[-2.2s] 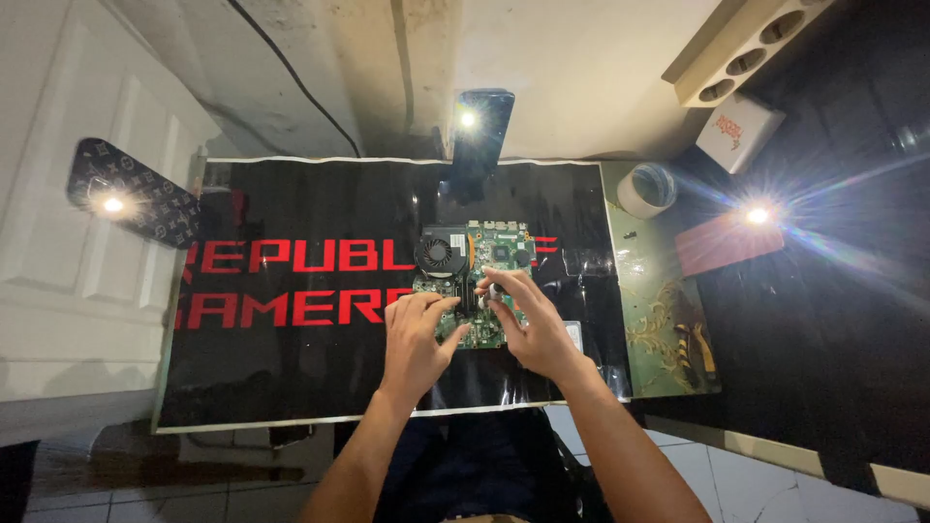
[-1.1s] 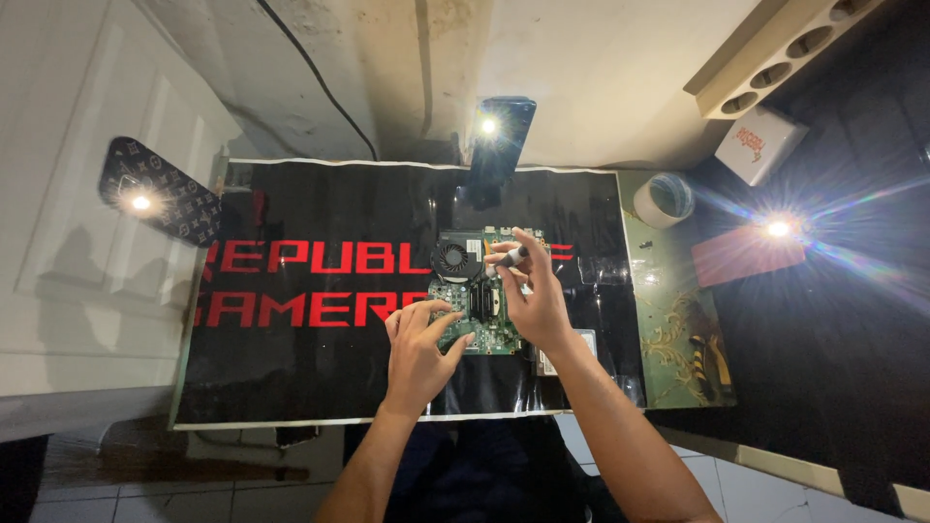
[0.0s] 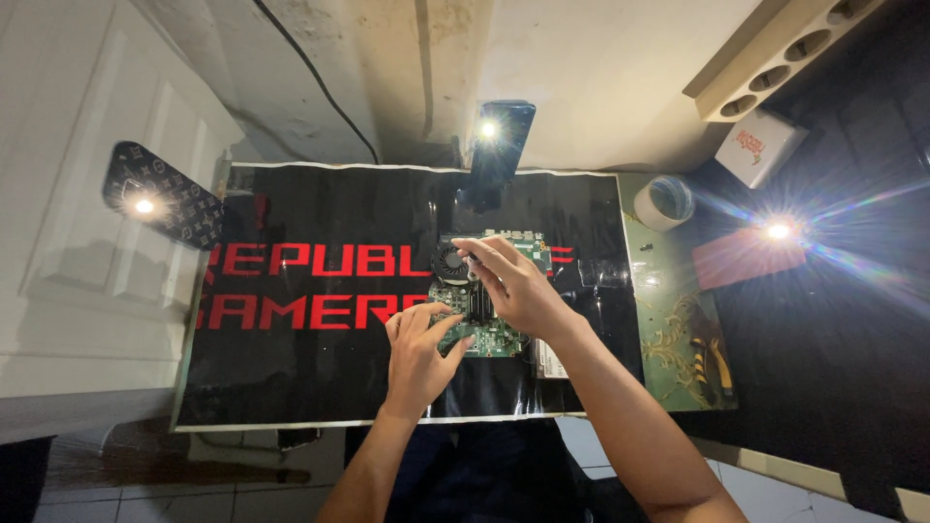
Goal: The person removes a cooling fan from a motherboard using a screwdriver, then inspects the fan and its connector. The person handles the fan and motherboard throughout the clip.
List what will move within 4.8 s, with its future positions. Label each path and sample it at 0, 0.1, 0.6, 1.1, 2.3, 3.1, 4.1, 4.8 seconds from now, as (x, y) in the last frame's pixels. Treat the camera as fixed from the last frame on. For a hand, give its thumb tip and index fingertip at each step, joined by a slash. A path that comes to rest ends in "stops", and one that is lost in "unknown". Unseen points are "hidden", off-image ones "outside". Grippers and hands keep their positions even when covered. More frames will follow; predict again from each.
black and silver screwdriver: (472, 267) (474, 269) (483, 271) (476, 267) (493, 264) (498, 266) (509, 301) (542, 296)
left hand: (470, 343)/(462, 320) (472, 343)/(462, 321) (471, 342)/(463, 320) (472, 342)/(462, 321) (471, 341)/(462, 320) (472, 340)/(463, 320) (471, 338)/(462, 320) (463, 308)/(463, 298)
right hand: (473, 269)/(455, 249) (472, 273)/(457, 247) (473, 275)/(471, 254) (476, 271)/(459, 252) (478, 270)/(488, 235) (490, 270)/(497, 241) (519, 306)/(536, 270) (560, 299)/(584, 262)

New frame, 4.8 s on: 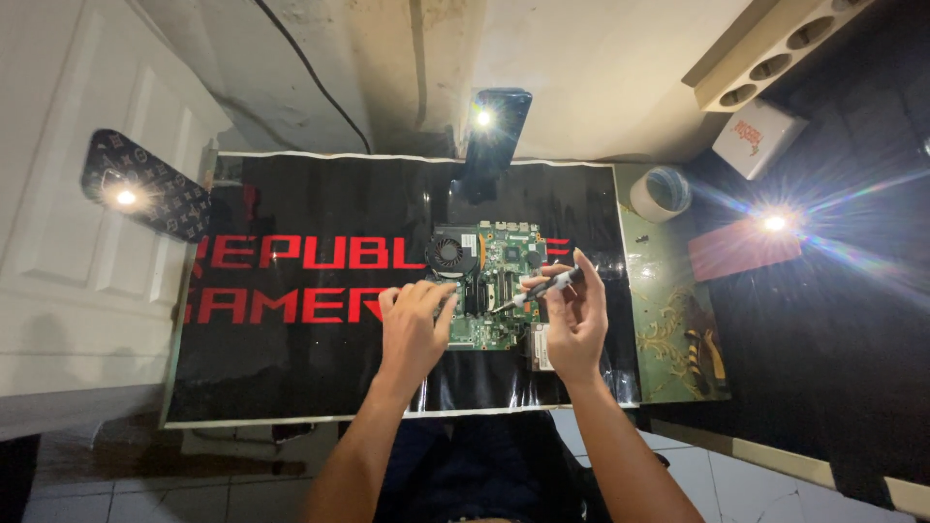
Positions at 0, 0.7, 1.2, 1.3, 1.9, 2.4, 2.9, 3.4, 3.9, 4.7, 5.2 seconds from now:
black and silver screwdriver: (538, 289) (556, 309) (556, 309) (555, 309) (555, 309) (553, 310) (553, 310) (553, 307) (552, 307) (551, 308) (526, 290)
left hand: (458, 301)/(458, 291) (469, 279)/(458, 277) (467, 280)/(458, 280) (467, 279)/(461, 278) (467, 280)/(452, 274) (463, 280)/(461, 275) (467, 279)/(455, 275) (465, 278)/(458, 274) (479, 282)/(475, 275) (491, 274)/(480, 262) (444, 319)/(444, 299)
right hand: (556, 292)/(581, 254) (574, 313)/(597, 279) (574, 309)/(596, 276) (574, 309)/(596, 276) (572, 310)/(594, 276) (570, 310)/(592, 276) (570, 311)/(592, 277) (570, 309)/(591, 275) (570, 309)/(590, 275) (568, 307)/(590, 272) (531, 294)/(558, 255)

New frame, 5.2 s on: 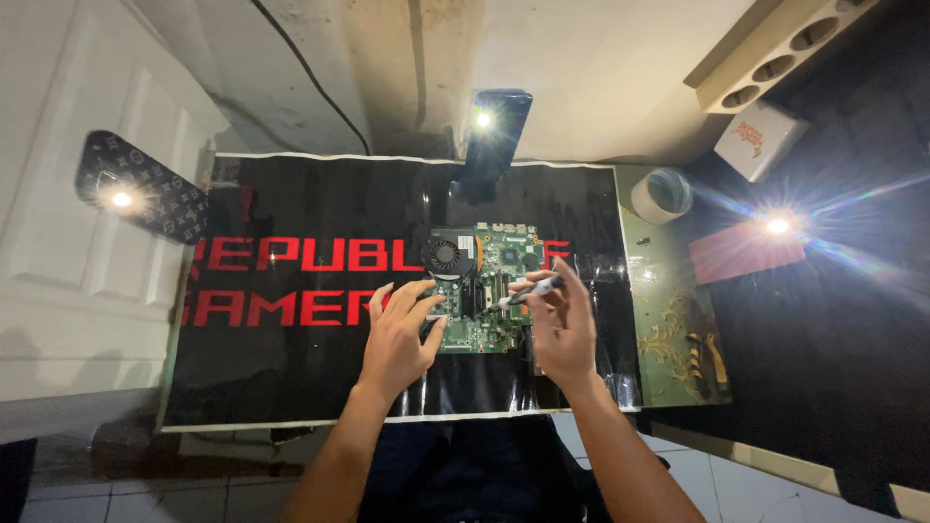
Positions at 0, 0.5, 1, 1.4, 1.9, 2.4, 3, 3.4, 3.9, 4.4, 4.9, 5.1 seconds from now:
black and silver screwdriver: (526, 293) (505, 290) (473, 310) (469, 301) (474, 308) (479, 302) (476, 303) (479, 306) (468, 308) (478, 302) stops
right hand: (532, 297)/(559, 258) (514, 296)/(533, 258) (466, 326)/(466, 297) (475, 302)/(456, 281) (464, 319)/(463, 290) (476, 304)/(472, 285) (470, 310)/(471, 280) (495, 308)/(491, 298) (476, 316)/(475, 303) (476, 305)/(499, 290) (489, 309)/(494, 304) (488, 305)/(505, 295)

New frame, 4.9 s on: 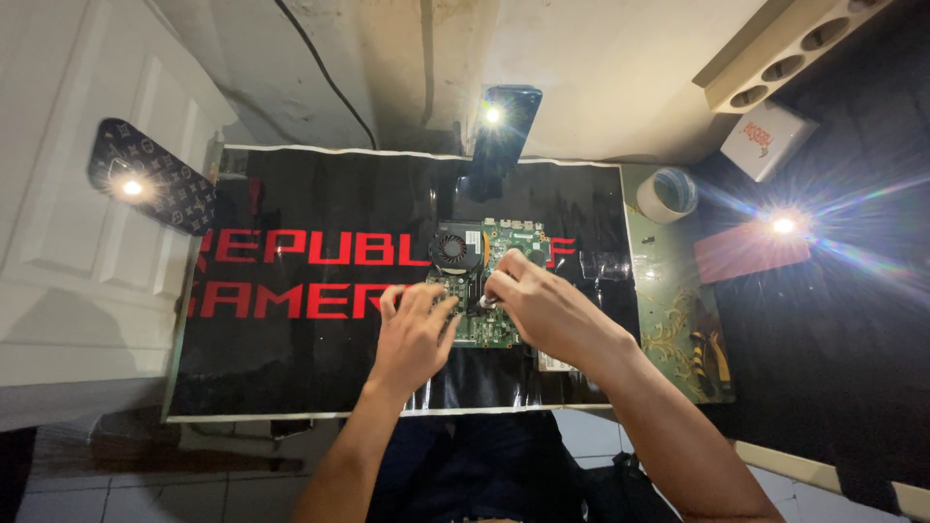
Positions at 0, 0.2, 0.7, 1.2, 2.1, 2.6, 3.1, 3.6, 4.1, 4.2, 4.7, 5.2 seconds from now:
black and silver screwdriver: (487, 301) (487, 301) (524, 293) (556, 255) (514, 259) (508, 252) (509, 251) (497, 248) (507, 248) stops
left hand: (458, 318)/(456, 301) (465, 320)/(466, 304) (467, 313)/(470, 311) (469, 310)/(469, 308) (469, 311)/(467, 308) (469, 312)/(470, 310) (467, 309)/(469, 308) (470, 314)/(472, 304) (472, 312)/(469, 305) (471, 312)/(474, 307) (467, 313)/(470, 310) (474, 316)/(474, 302)
right hand: (497, 303)/(502, 298) (496, 299)/(512, 289) (529, 306)/(527, 276) (561, 261)/(598, 236) (513, 266)/(519, 237) (512, 254)/(504, 225) (513, 252)/(509, 224) (487, 259)/(487, 227) (503, 248)/(503, 227) (508, 245)/(497, 220) (489, 251)/(496, 226) (514, 247)/(504, 218)

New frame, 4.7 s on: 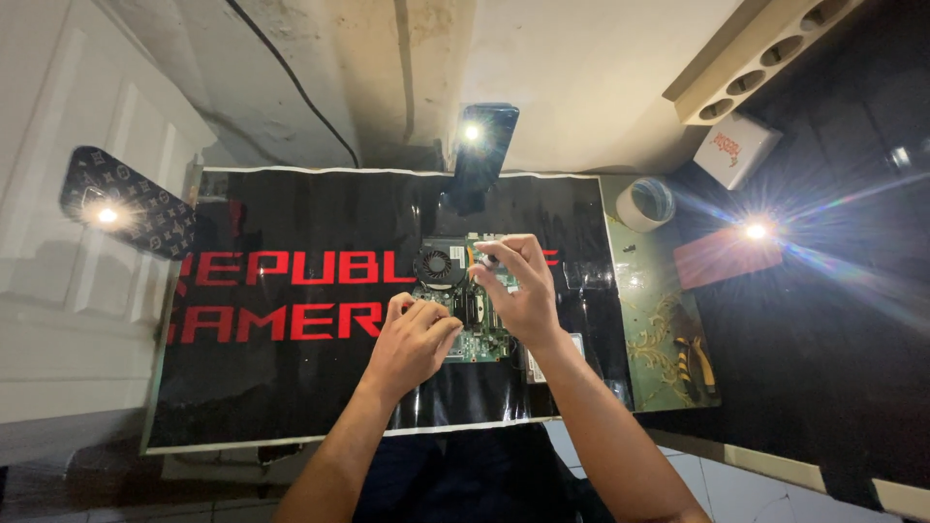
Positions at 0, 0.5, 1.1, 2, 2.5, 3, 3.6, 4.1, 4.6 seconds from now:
black and silver screwdriver: (482, 263) (489, 260) (490, 260) (583, 302) (575, 299) stops
left hand: (453, 329)/(456, 326) (460, 332)/(460, 318) (456, 327)/(456, 326) (469, 296)/(468, 290) (473, 291)/(472, 280) (477, 294)/(469, 280) (478, 293)/(464, 283) (453, 282)/(431, 235) (408, 281)/(405, 274)
right hand: (472, 268)/(477, 244) (496, 263)/(486, 235) (492, 262)/(485, 239) (610, 297)/(627, 272) (602, 296)/(618, 269) stops

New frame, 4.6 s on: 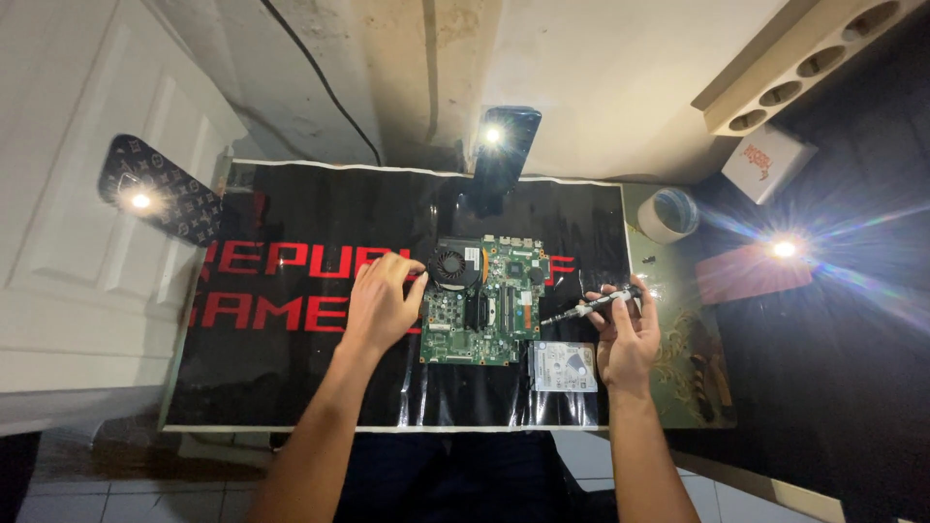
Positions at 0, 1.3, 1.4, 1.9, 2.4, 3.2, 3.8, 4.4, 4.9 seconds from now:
left hand: (424, 279)/(422, 272) (430, 314)/(419, 297) stops
right hand: (621, 301)/(637, 279) (453, 290)/(445, 287) (455, 283)/(445, 287) (440, 279)/(427, 286) (438, 278)/(425, 286) (424, 292)/(433, 281) (436, 285)/(434, 283) stops

